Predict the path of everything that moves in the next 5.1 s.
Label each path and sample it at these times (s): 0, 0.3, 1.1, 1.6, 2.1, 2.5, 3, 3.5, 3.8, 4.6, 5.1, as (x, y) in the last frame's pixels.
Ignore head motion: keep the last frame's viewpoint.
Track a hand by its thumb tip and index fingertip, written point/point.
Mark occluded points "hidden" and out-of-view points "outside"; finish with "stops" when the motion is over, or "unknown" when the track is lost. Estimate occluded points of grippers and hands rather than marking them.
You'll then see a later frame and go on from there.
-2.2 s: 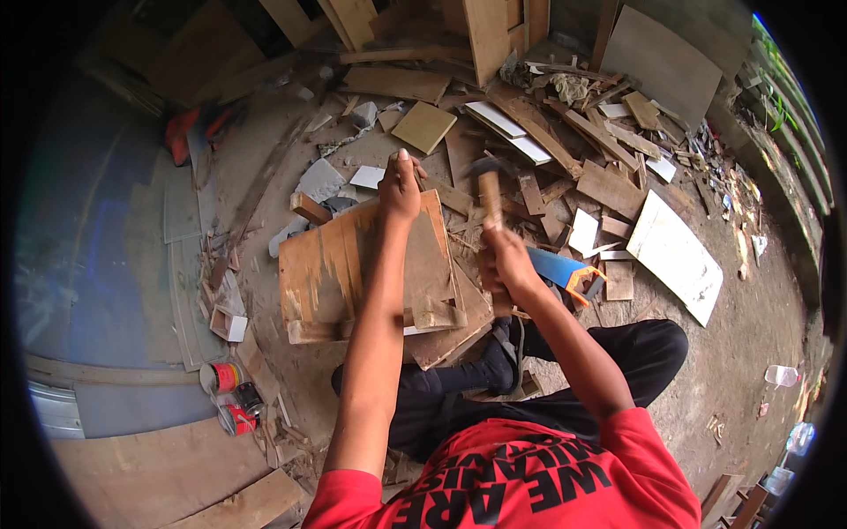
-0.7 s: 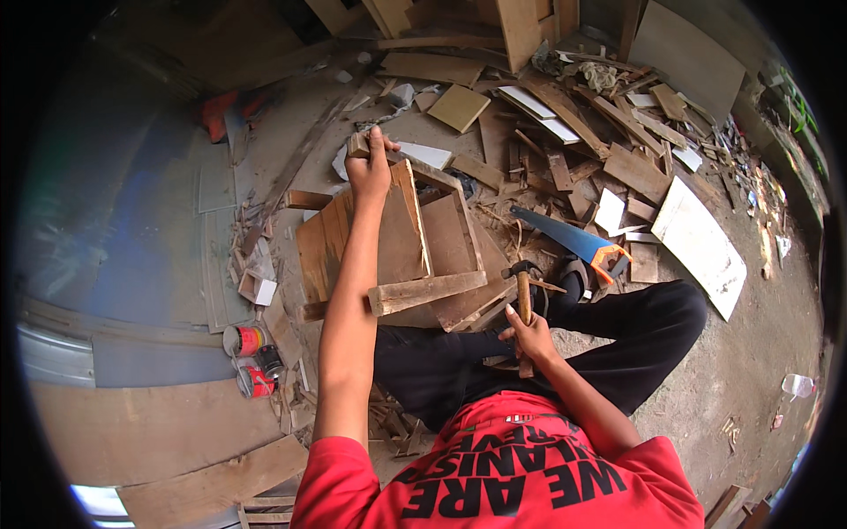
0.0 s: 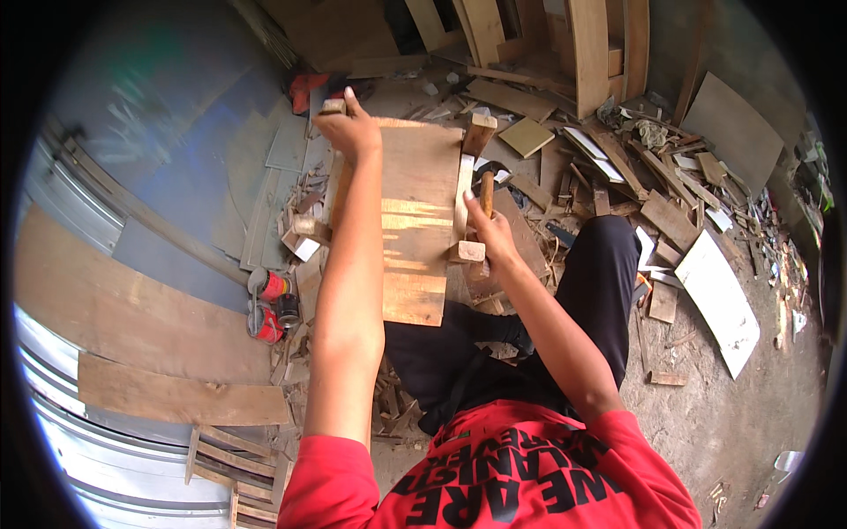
wooden stool frame with plywood panel: (408, 218) (431, 222) (473, 202) (464, 212) (452, 239) (478, 263) (505, 242) (505, 230) (510, 226) (500, 224) (500, 222)
claw hammer with wooden handle: (487, 198) (497, 201) (550, 182) (539, 181) (535, 213) (552, 223) (571, 236) (588, 248) (616, 290) (580, 259) (593, 247)
left hand: (350, 89)/(325, 109) (398, 80)/(366, 87) (428, 100)/(400, 94) (362, 180)/(367, 170) (354, 264)/(375, 260) (419, 292)/(428, 297) (444, 263)/(452, 272) (444, 251)/(440, 256) (480, 216)/(471, 214) (538, 229)/(524, 254) (539, 228)/(524, 255)
right hand: (469, 196)/(464, 216) (472, 215)/(477, 226) (518, 196)/(527, 193) (511, 200)/(525, 183) (507, 269)/(514, 246) (532, 300)/(543, 277) (559, 292)/(574, 274) (572, 278)/(579, 266) (608, 306)/(606, 302) (596, 292)/(601, 281) (601, 287)/(605, 279)

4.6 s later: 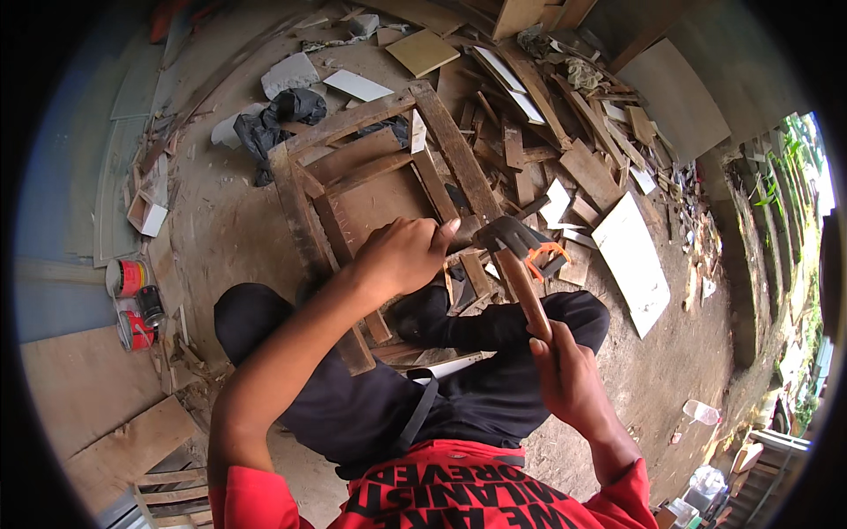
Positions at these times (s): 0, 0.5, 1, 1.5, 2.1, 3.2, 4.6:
wooden stool frame with plywood panel: (390, 205) (390, 203) (398, 205) (398, 226) (392, 230) (397, 220) (399, 229)
claw hammer with wooden handle: (520, 284) (543, 273) (561, 283) (505, 287) (441, 313) (474, 313) (419, 318)
left hand: (453, 221)/(426, 247) (454, 220)/(425, 248) (453, 216)/(421, 246) (383, 222)/(373, 227) (395, 222)/(368, 239) (303, 170)/(330, 178) (300, 175)/(321, 186)
right hand: (543, 346)/(548, 321) (552, 345)/(554, 322) (541, 345)/(544, 329) (508, 342)/(517, 333) (475, 364)/(483, 349) (476, 383)/(477, 370) (456, 381)/(474, 374)

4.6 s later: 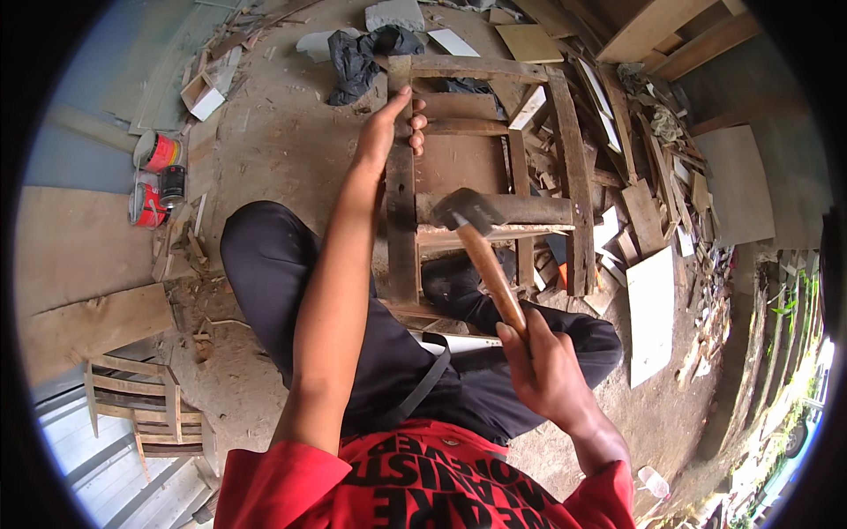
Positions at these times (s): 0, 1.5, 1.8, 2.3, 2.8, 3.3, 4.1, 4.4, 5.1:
wooden stool frame with plywood panel: (483, 179) (491, 166) (488, 162) (494, 159) (483, 165) stops
claw hammer with wooden handle: (487, 264) (563, 295) (612, 322) (531, 279) (562, 290) (475, 270) (477, 270) (475, 272) (504, 263)
left hand: (408, 89)/(422, 108) (504, 181)/(461, 214) (499, 174)/(458, 209) (501, 166)/(467, 199) (442, 223)/(434, 182) (427, 221)/(439, 185) (423, 221)/(436, 186) (427, 222)/(434, 186) (433, 213)/(412, 133)
right hand: (501, 342)/(520, 341) (574, 371)/(548, 355) (580, 382)/(554, 357) (532, 337)/(514, 334) (537, 379)/(514, 356) (495, 340)/(482, 341) (488, 341)/(473, 344) (489, 343)/(472, 346) (509, 340)/(486, 348)

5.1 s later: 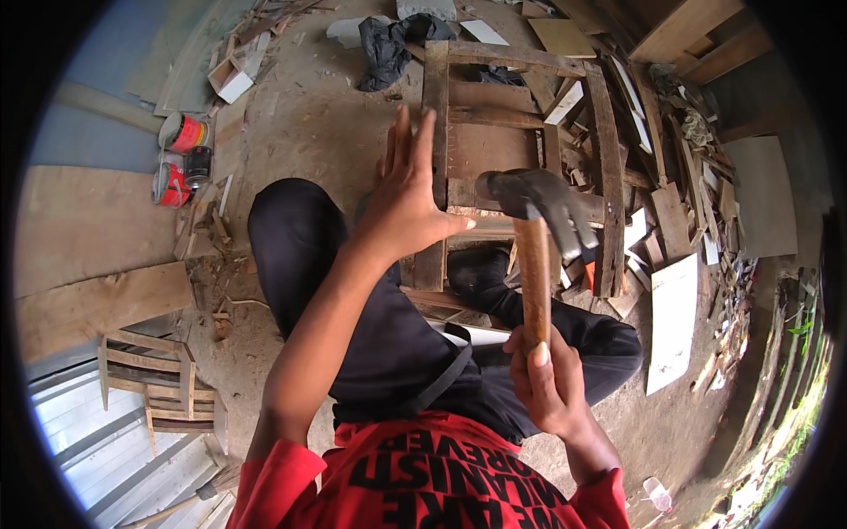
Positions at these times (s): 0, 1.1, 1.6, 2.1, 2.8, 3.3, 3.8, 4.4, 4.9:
wooden stool frame with plywood panel: (513, 161) (513, 162) (523, 164) (538, 172) (538, 131) (531, 87) (509, 113) (535, 119) (561, 131)
claw hammer with wooden handle: (533, 264) (512, 287) (541, 298) (676, 325) (602, 267) (593, 256) (575, 269) stops
hand saw with orange handle: (589, 268) (589, 268) (589, 268) (589, 268) (589, 268) (589, 268) (589, 268) (589, 268) (596, 239)
left hand: (462, 208)/(443, 125) (471, 220)/(447, 170) (486, 224)/(503, 164) (545, 227)/(516, 180) (481, 14)/(438, 28) (342, 0)/(376, 23) (389, 43)/(431, 51) (425, 41)/(442, 56) outside
right hand: (534, 344)/(509, 350) (522, 342)/(514, 343) (533, 358)/(522, 359) (635, 341)/(613, 336) (584, 278)/(576, 293) (589, 249)/(594, 256) (665, 125)/(647, 121) (655, 148)/(640, 143) (607, 269)/(613, 270)

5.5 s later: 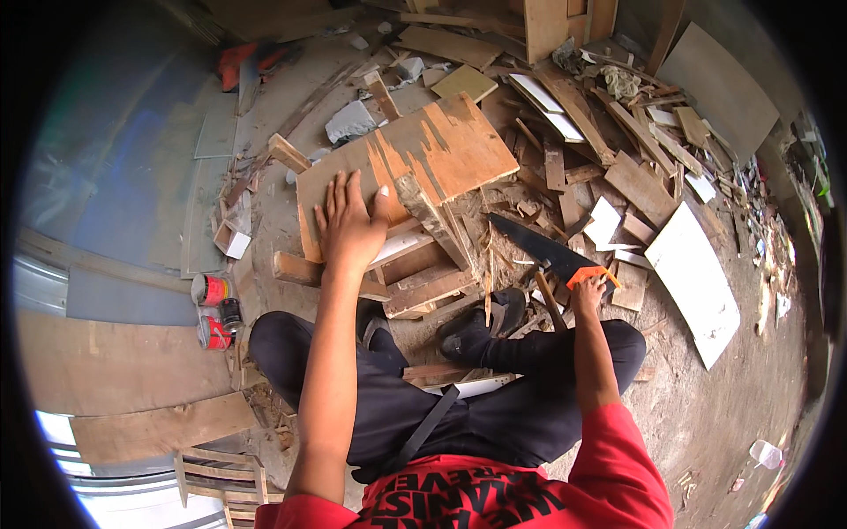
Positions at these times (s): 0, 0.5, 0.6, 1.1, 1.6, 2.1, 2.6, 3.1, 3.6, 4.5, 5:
hand saw with orange handle: (549, 254) (560, 276) (554, 256) (505, 196) (443, 187) (433, 188) (442, 217) (478, 282) (477, 277) (478, 242) (471, 176)
left hand: (383, 190)/(352, 170) (370, 113)/(360, 118) (381, 116)/(375, 129) (386, 120)/(378, 133) (389, 118)/(381, 131) (386, 119)/(377, 130) (380, 121)/(369, 132) (385, 118)/(373, 131) (382, 119)/(370, 132) (386, 120)/(378, 137) (387, 117)/(377, 129)
right hand: (578, 288)/(583, 283) (580, 281)/(583, 288) (590, 296)/(590, 292) (545, 319)/(574, 278) (478, 251)/(497, 215) (444, 253)/(463, 210) (452, 318)/(476, 260) (484, 368)/(509, 330) (490, 366)/(504, 371) (475, 339)/(493, 329) (506, 260)/(506, 252)

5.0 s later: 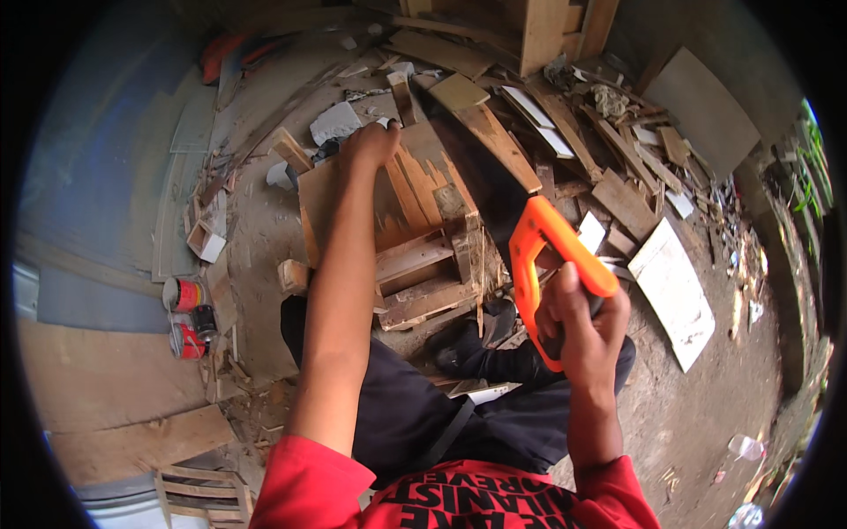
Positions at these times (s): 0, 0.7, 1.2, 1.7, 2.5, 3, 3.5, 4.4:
wooden stool frame with plywood panel: (410, 212) (422, 233) (418, 222) (382, 187) (380, 196) (389, 246) (403, 248) (404, 248)
hand saw with orange handle: (503, 196) (560, 296) (561, 292) (559, 291) (477, 266) (466, 290) (523, 307) (490, 266)
left hand: (390, 123)/(375, 135) (367, 154)/(392, 148) (414, 170)/(404, 164) (390, 55)/(373, 84) (366, 152)/(368, 127) (365, 174)/(368, 161) (403, 180)/(406, 165) (411, 185)/(406, 171)
right hand: (553, 284)/(545, 274) (535, 330)/(537, 338) (536, 325)/(539, 337) (537, 324)/(540, 336) (473, 387)/(484, 386) (495, 436)/(507, 428) (520, 392)/(531, 383) (504, 368)/(519, 365)

